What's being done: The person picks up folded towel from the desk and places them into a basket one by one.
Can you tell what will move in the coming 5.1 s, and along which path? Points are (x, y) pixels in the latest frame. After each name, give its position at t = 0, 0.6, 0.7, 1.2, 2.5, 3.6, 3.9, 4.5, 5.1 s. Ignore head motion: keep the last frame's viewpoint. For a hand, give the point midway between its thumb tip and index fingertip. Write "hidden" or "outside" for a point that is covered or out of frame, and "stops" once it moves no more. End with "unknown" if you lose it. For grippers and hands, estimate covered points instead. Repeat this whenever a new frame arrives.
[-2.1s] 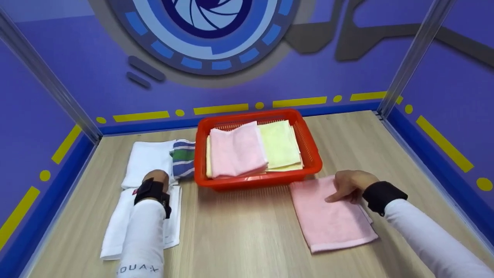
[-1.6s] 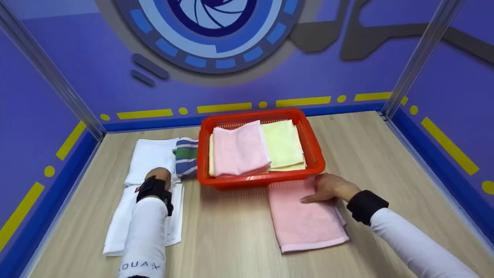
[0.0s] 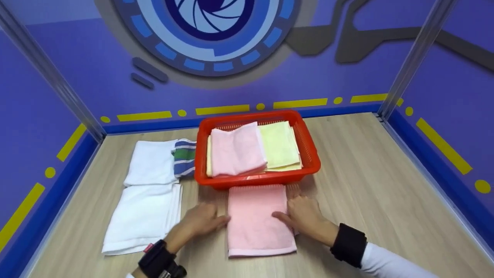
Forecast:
folded pink towel: (259, 221) (271, 217) (275, 186) (273, 137) (274, 142) stops
folded white towel: (144, 218) (144, 218) (144, 218) (144, 218) (147, 216) (170, 232) (190, 234) (228, 229) (259, 222)
left hand: (229, 221) (252, 198) (254, 169) (254, 130) (147, 209) (176, 225) (193, 224) (229, 219) (262, 207)
right hand: (285, 209) (289, 202) (298, 171) (292, 126) unknown

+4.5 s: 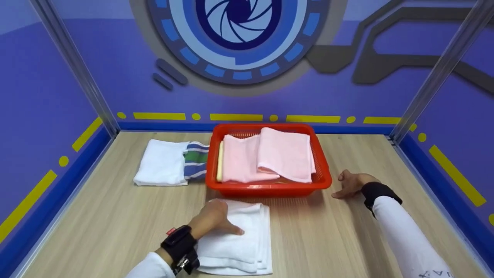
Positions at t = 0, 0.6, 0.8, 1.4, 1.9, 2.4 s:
folded white towel: (235, 237) (267, 231) (277, 228) (279, 230) (279, 231) (289, 233)
left hand: (235, 227) (268, 218) (273, 216) (251, 214) (254, 225) (265, 219)
right hand: (339, 193) (338, 193) (339, 195) (321, 224) (296, 226) (296, 220)

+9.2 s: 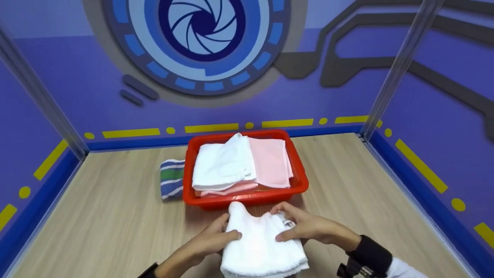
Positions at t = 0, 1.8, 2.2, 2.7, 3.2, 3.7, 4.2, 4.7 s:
folded white towel with tag: (261, 244) (266, 158) stops
blue, green and white striped towel: (173, 178) (175, 178) (176, 180) (175, 221) (201, 245) (247, 232) (268, 234) hidden
left hand: (242, 226) (173, 180) (174, 184) (169, 223) (192, 246) (241, 231) (261, 228) unknown
right hand: (277, 227) (310, 194) (309, 194) (312, 196) (312, 196) (306, 206) (278, 227) unknown

